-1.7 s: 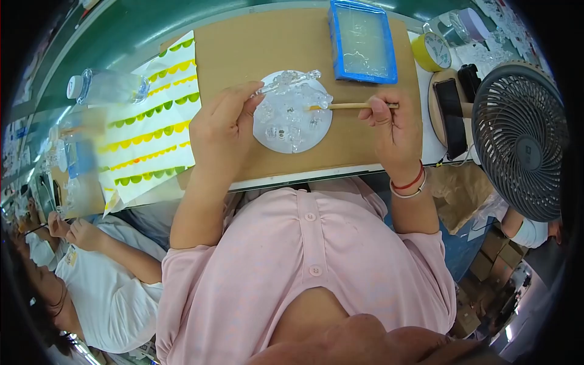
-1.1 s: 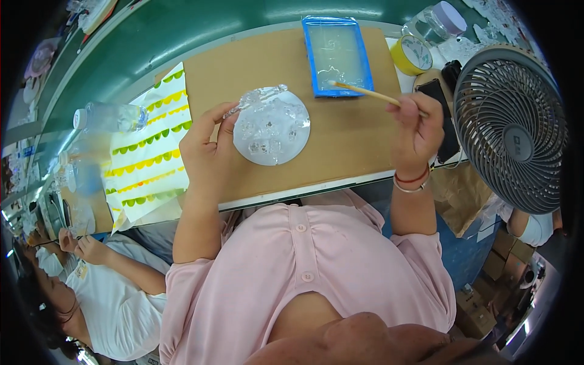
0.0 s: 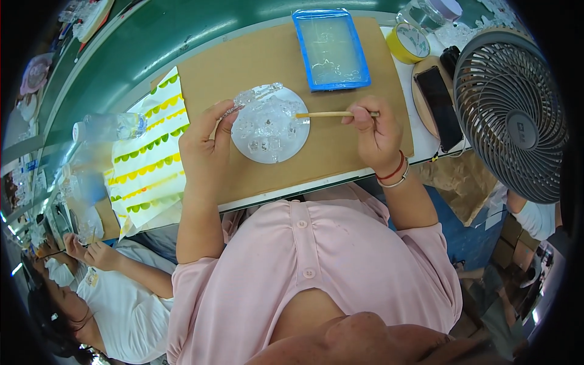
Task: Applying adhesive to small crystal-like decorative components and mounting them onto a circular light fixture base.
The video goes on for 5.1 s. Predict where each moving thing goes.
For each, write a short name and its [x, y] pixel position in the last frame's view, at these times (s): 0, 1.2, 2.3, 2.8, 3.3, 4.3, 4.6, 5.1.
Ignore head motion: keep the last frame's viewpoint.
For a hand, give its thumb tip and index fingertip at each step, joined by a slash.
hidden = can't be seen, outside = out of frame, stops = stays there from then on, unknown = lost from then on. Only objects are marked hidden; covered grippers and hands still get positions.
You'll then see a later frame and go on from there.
wooden glue brush: [336, 114] [339, 126] [359, 139] [357, 79] [319, 127] [323, 145] [311, 163] [312, 160]
left hand: [233, 115]/[231, 103] [232, 111]/[229, 102] [238, 119]/[237, 93] [218, 112]/[215, 96] [220, 117]/[219, 97] [227, 117]/[222, 98] [231, 117]/[225, 97] [236, 119]/[228, 98]
right hand: [358, 109]/[356, 105] [354, 129]/[357, 127] [392, 155]/[392, 152] [372, 75]/[375, 74] [337, 125]/[341, 121] [332, 159]/[337, 159] [324, 182]/[325, 184] [326, 180]/[329, 180]

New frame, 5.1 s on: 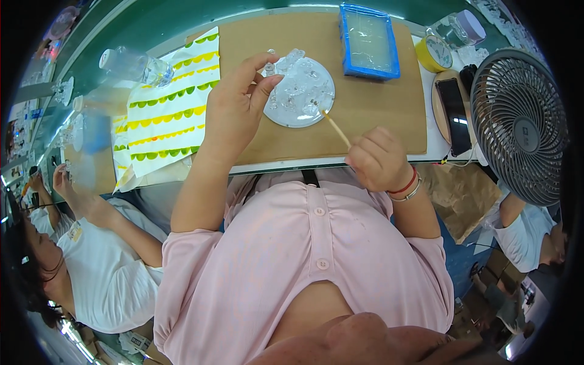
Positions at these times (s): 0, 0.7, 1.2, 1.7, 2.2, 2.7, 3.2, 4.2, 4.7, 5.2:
wooden glue brush: [339, 132] [338, 133] [346, 128] [345, 134] [342, 137] [324, 136] [412, 84] [366, 109] [360, 108] [335, 131]
left hand: [276, 79]/[271, 59] [281, 84]/[273, 65] [294, 95]/[277, 73] [296, 120]/[281, 68] [293, 114]/[276, 73] [281, 111]/[274, 97] [286, 104]/[277, 96] [296, 111]/[286, 101] [301, 117]/[292, 104] [291, 105]/[291, 86]
right hand: [348, 156]/[354, 153] [345, 153]/[350, 150] [359, 140]/[366, 138] [357, 152]/[360, 147] [357, 153]/[358, 150] [340, 154]/[340, 150] [448, 94]/[446, 92] [385, 110]/[387, 111] [378, 107]/[382, 109] [351, 133]/[355, 135]

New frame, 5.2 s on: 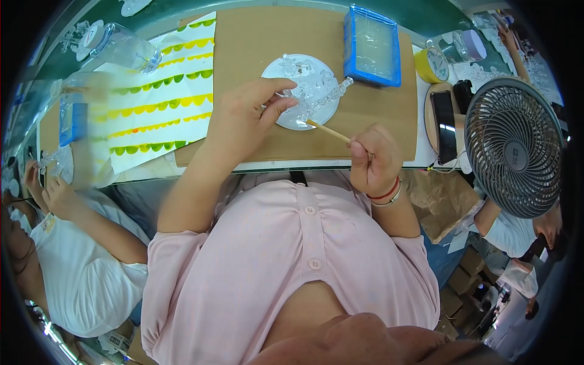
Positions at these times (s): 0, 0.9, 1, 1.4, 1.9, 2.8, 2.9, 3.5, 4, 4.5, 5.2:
wooden glue brush: [336, 135] [315, 145] [314, 142] [364, 127] [374, 100] [356, 142] [365, 137] [353, 131] [356, 140] [360, 134] [382, 134]
white round base with crystal ornaments: [300, 92] [301, 96] [300, 97] [300, 96] [303, 95] [305, 100] [305, 102] [315, 103] [326, 108] [325, 101] outside
left hand: [290, 104]/[292, 84] [299, 110]/[295, 98] [298, 111]/[295, 99] [293, 110]/[293, 99] [291, 110]/[290, 100] [320, 121]/[309, 112] [316, 119]/[307, 109] [288, 93]/[291, 93] [321, 73]/[366, 70] [324, 83]/[349, 80] outside
right hand: [352, 139]/[355, 141] [332, 158]/[334, 157] [333, 153]/[334, 152] [395, 124]/[387, 125] [395, 101]/[391, 101] [374, 149]/[377, 153] [376, 144]/[380, 148] [367, 139]/[368, 140] [365, 167]/[370, 161] [370, 163]/[373, 164] [387, 178]/[393, 173]

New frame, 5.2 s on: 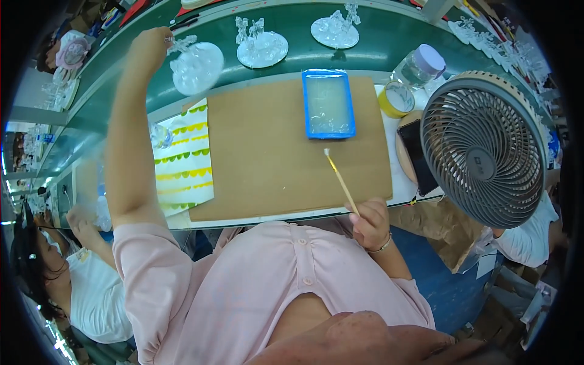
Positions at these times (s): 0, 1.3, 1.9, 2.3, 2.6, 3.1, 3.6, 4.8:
wooden glue brush: [342, 183] [364, 171] [353, 138] [346, 125] [343, 126] [343, 119] [338, 119] [362, 123]
white round base with crystal ornaments: [196, 68] [253, 42] stops
white round base with crystal ornaments: hidden [305, 1] [256, 171] [272, 170] stops
left hand: [168, 44]/[168, 38] outside [242, 160]/[235, 144] [256, 156]/[253, 145] [248, 163]/[243, 147] [252, 162]/[250, 149] [253, 161]/[250, 150] [256, 159]/[252, 148]
right hand: [353, 221]/[355, 216] [365, 203]/[364, 199] [366, 140]/[365, 138] [353, 119]/[358, 119] [350, 120]/[354, 118] [347, 109]/[355, 110] [342, 110]/[349, 110] [374, 114]/[376, 115]

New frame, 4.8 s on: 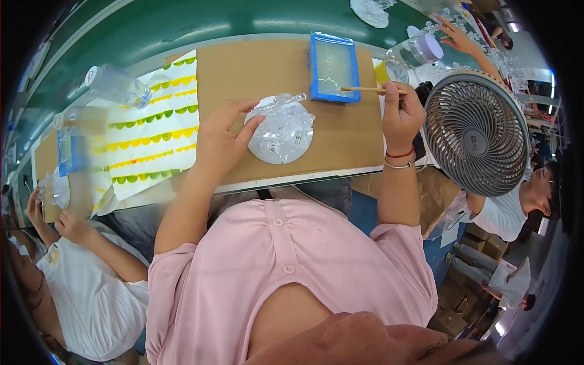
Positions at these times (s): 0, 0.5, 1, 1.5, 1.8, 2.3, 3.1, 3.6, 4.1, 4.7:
wooden glue brush: [372, 89] [369, 92] [375, 93] [378, 92] [388, 95] [331, 150] [311, 148] [297, 146] [297, 141] [273, 150]
right hand: [387, 84]/[386, 84] [386, 88]/[383, 84] [393, 87]/[391, 85] [387, 82]/[389, 86] [412, 92]/[406, 92] [343, 156]/[346, 149] [315, 148]/[319, 148] [313, 150]/[314, 148] [309, 138]/[309, 137] [276, 163]/[282, 157]

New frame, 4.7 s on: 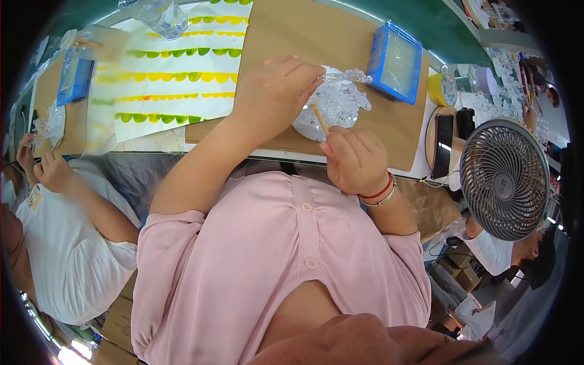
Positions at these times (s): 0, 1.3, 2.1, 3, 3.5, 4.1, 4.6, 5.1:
wooden glue brush: [323, 124] [370, 123] [385, 134] [414, 120] [384, 108] [377, 124] [375, 134] [357, 131]
white round base with crystal ornaments: [327, 105] [331, 107] [332, 105] [320, 95] stops
left hand: [319, 82]/[318, 72] [316, 80]/[317, 72] [314, 80]/[317, 68] [297, 66]/[297, 55] [298, 68]/[298, 56] [296, 62]/[297, 53] [294, 66]/[295, 55] [294, 66]/[292, 55]
right hand: [322, 139]/[330, 135] [384, 127]/[382, 124] [397, 142]/[394, 136] [433, 134]/[428, 124] [396, 113]/[393, 108] [390, 128]/[390, 123] [388, 139]/[386, 135] [369, 141]/[370, 140]

